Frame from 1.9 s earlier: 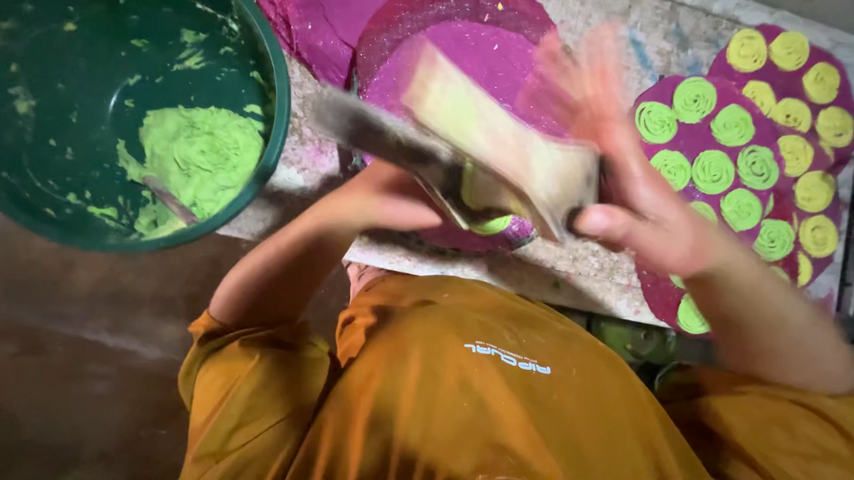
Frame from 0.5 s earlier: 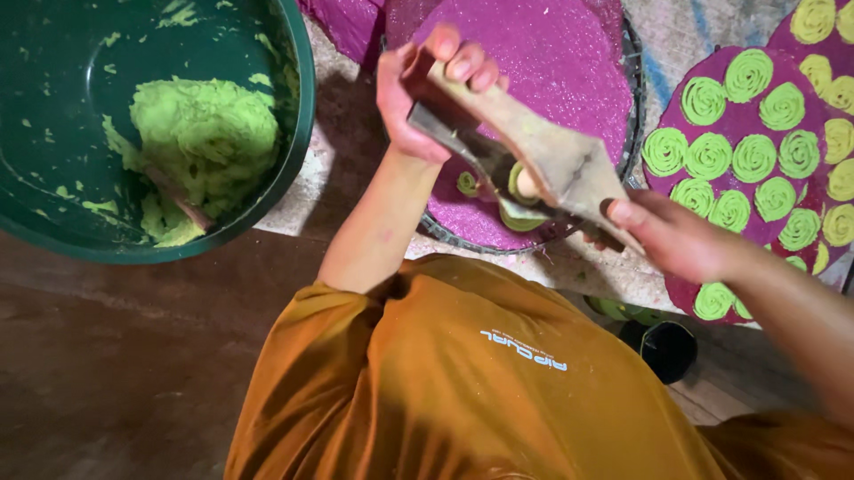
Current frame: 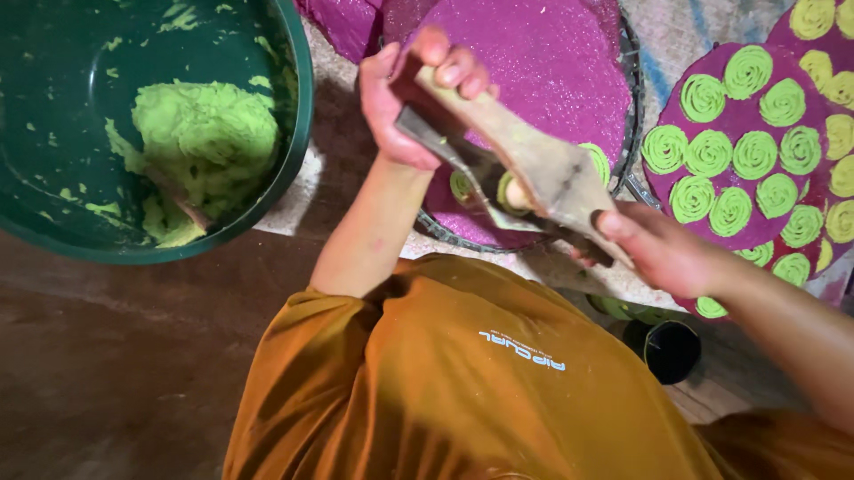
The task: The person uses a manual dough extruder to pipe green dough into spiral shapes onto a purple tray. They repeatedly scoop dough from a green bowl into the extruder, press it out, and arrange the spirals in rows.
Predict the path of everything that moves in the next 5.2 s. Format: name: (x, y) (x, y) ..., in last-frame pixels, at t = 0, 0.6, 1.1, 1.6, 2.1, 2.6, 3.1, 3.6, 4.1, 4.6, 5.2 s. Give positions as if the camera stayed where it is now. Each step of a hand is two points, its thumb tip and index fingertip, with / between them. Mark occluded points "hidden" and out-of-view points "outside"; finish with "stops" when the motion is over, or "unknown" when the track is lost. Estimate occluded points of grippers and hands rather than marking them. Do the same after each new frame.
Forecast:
wooden dough extruder with copper barrel: (527, 187) (505, 187) (536, 144) (540, 191) (626, 245) (669, 232) (651, 162) (720, 186) (709, 193) (684, 196) (299, 185)
left hand: (388, 49)/(427, 66) (360, 39)/(406, 62) outside/(452, 16) (400, 38)/(449, 61) (511, 54)/(564, 101) (604, 46)/(645, 98) (499, 157)/(509, 137) (519, 169)/(515, 164) (498, 187)/(504, 173) (503, 215)/(519, 179) (334, 149)/(289, 98)
right hand: (604, 217)/(578, 232) (579, 216)/(553, 236) (602, 179)/(583, 201) (612, 214)/(587, 258) (706, 287)/(638, 303) (735, 288)/(667, 296) (732, 236)/(640, 214) (764, 263)/(674, 217) (752, 275)/(655, 229) (718, 275)/(637, 232) (518, 214)/(523, 202)

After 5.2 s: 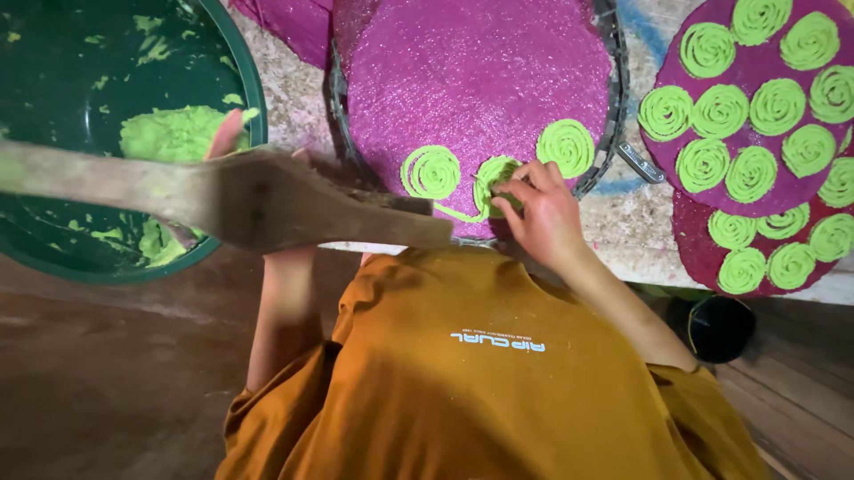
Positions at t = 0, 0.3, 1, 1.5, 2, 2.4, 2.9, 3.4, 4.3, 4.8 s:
wooden dough extruder with copper barrel: (254, 200) (260, 206) (256, 204) (260, 204) (268, 205) (163, 259) (27, 312) (408, 86) (695, 119) (624, 77)
small strand of green dough: (458, 215) (458, 215) (460, 212) (471, 174) (457, 141) (378, 66) hidden hidden hidden hidden
left hand: (281, 162)/(234, 117) (272, 171)/(233, 127) (261, 173)/(228, 131) (256, 171)/(227, 131) (273, 168)/(236, 133) (157, 196)/(117, 174) (33, 252)/outside (391, 124)/(370, 67) (424, 133)/(450, 72) (217, 150)/(193, 132)
right hand: (494, 203)/(498, 189) (488, 204)/(495, 196) (487, 198)/(495, 192) (477, 156)/(489, 155) (454, 137)/(463, 125) (399, 42)/(391, 52) (199, 168)/(168, 174) (471, 202)/(449, 147) (648, 226)/(646, 165) (606, 190)/(596, 146)

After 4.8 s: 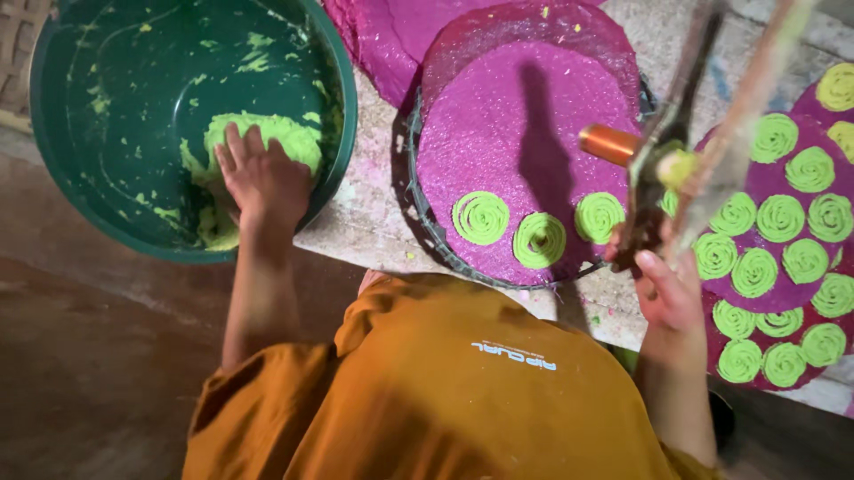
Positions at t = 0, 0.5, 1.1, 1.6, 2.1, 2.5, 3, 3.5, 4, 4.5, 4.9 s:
wooden dough extruder with copper barrel: (670, 167) (519, 154) (491, 123) (496, 119) (517, 119) (486, 135) (545, 108) (541, 76) (528, 78) (566, 93) (600, 124)
left hand: (290, 157)/(273, 137) (377, 28)/(437, 40) (353, 10)/(397, 35) (347, 1)/(400, 23) outside/(432, 17) (346, 19)/(400, 41) outside outside (479, 99)/(487, 55) (425, 141)/(425, 114) (426, 167)/(427, 156)
right hand: (643, 258)/(635, 219) (579, 172)/(548, 213) (543, 146)/(540, 167) (549, 139)/(549, 167) (572, 134)/(576, 173) (549, 152)/(542, 193) (605, 133)/(596, 174) (594, 105)/(579, 123) (569, 100)/(558, 121) (613, 122)/(569, 141) (637, 175)/(580, 168)

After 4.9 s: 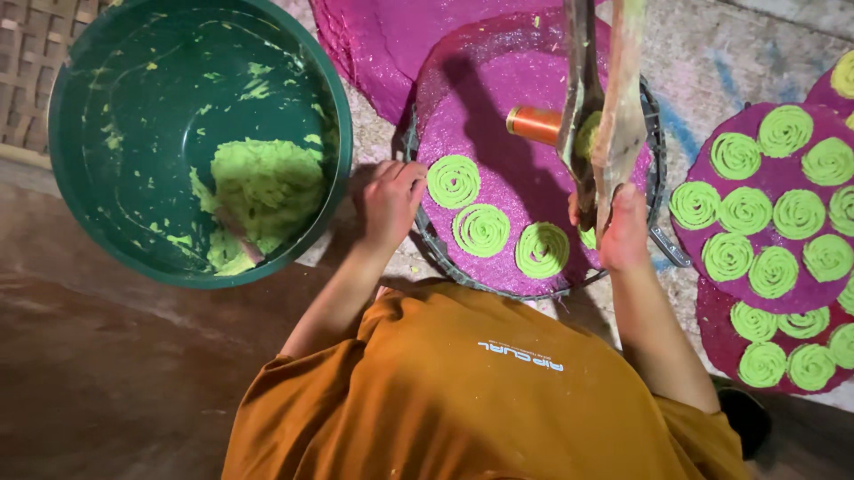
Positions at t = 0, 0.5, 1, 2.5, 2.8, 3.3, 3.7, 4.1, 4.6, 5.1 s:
wooden dough extruder with copper barrel: (594, 133) (641, 164) (711, 188) (493, 173) (514, 161) (489, 196) (559, 153) (603, 142) (479, 168) (252, 218)
round tray lined with purple mesh: (534, 163) (534, 163) (533, 159) (512, 157) stops
small curl of green dough: hidden hidden hidden hidden (459, 208) (470, 206) (480, 204) (449, 202) hidden hidden
left hand: (425, 182)/(424, 172) (408, 186)/(426, 164) (431, 161)/(424, 138) (375, 78)/(410, 101) (394, 70)/(428, 92) (343, 91)/(386, 115) (474, 168)/(482, 167) (454, 204)/(466, 186) (275, 183)/(247, 132) (149, 59)/outside
right hand: (633, 184)/(578, 177) (671, 229)/(615, 202) (742, 251)/(674, 212) (540, 190)/(547, 206) (567, 175)/(582, 200) (554, 208)/(547, 215) (610, 181)/(597, 211) (665, 176)/(594, 194) (485, 238)/(474, 270) (315, 259)/(314, 301)

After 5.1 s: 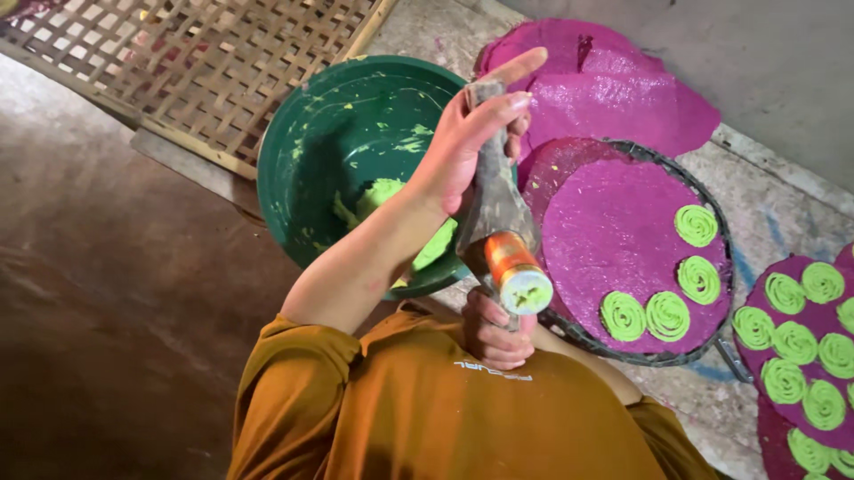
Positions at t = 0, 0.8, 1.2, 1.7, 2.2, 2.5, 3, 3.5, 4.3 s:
wooden dough extruder with copper barrel: (499, 233) (470, 211) (470, 158) (430, 128) (394, 142) (366, 242) (390, 312) (413, 222) (339, 194)
left hand: (518, 103)/(538, 58) (482, 73)/(507, 35) (395, 37)/(406, 59) (326, 22)/(347, 59) (345, 161)/(338, 140) (391, 281)/(425, 232) (355, 262)/(350, 294) (398, 265)/(420, 256) (341, 236)/(348, 213)
right hand: (517, 282)/(512, 319) (473, 269)/(481, 321) (524, 171)/(516, 209) (460, 156)/(478, 133) (422, 158)/(445, 158) (437, 267)/(427, 197) (511, 350)/(523, 325) (513, 202)/(507, 154) (501, 170)/(455, 152)

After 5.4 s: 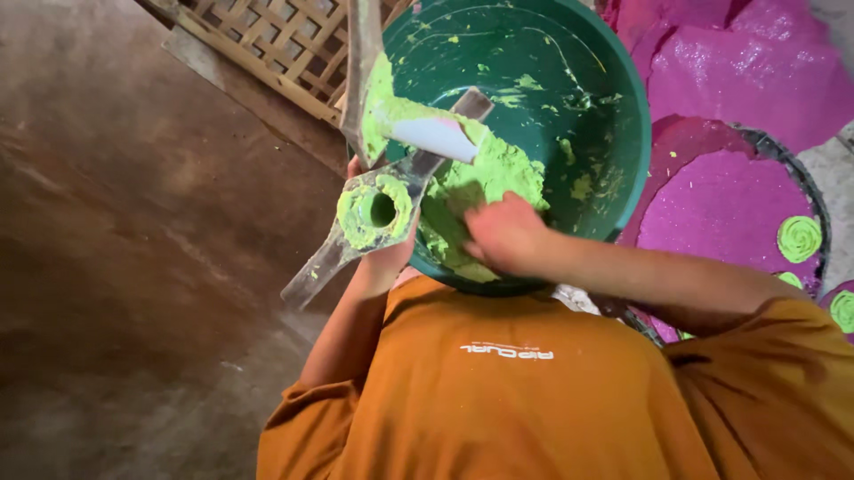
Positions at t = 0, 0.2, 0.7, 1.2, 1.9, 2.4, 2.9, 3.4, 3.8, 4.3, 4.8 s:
wooden dough extruder with copper barrel: (384, 193) (377, 198) (379, 200) (372, 199) (367, 189) (366, 191) (370, 184) (387, 185) (390, 180) (377, 165) (485, 191)
wooden spoon: (474, 240) (503, 178) (592, 157) (592, 157) (592, 157) (592, 157) (617, 194) (514, 244) (514, 246) (551, 238) (602, 234)
left hand: (421, 189)/(376, 145) (417, 193)/(388, 150) (417, 192)/(388, 154) (410, 189)/(377, 151) (404, 185)/(368, 142) (404, 181)/(352, 140) (407, 176)/(385, 144) (425, 171)/(377, 132) (422, 170)/(395, 132) (415, 159)/(373, 114) (508, 215)/(524, 161)
right hand: (467, 247)/(478, 225) (529, 184)/(526, 176) (467, 254)/(437, 208) (423, 205)/(399, 163) (426, 176)/(413, 138) (435, 166)/(401, 158) (598, 209)/(594, 198) (519, 260)/(497, 238) (515, 255)/(496, 238) (562, 247)/(541, 238) (546, 243)/(545, 225)

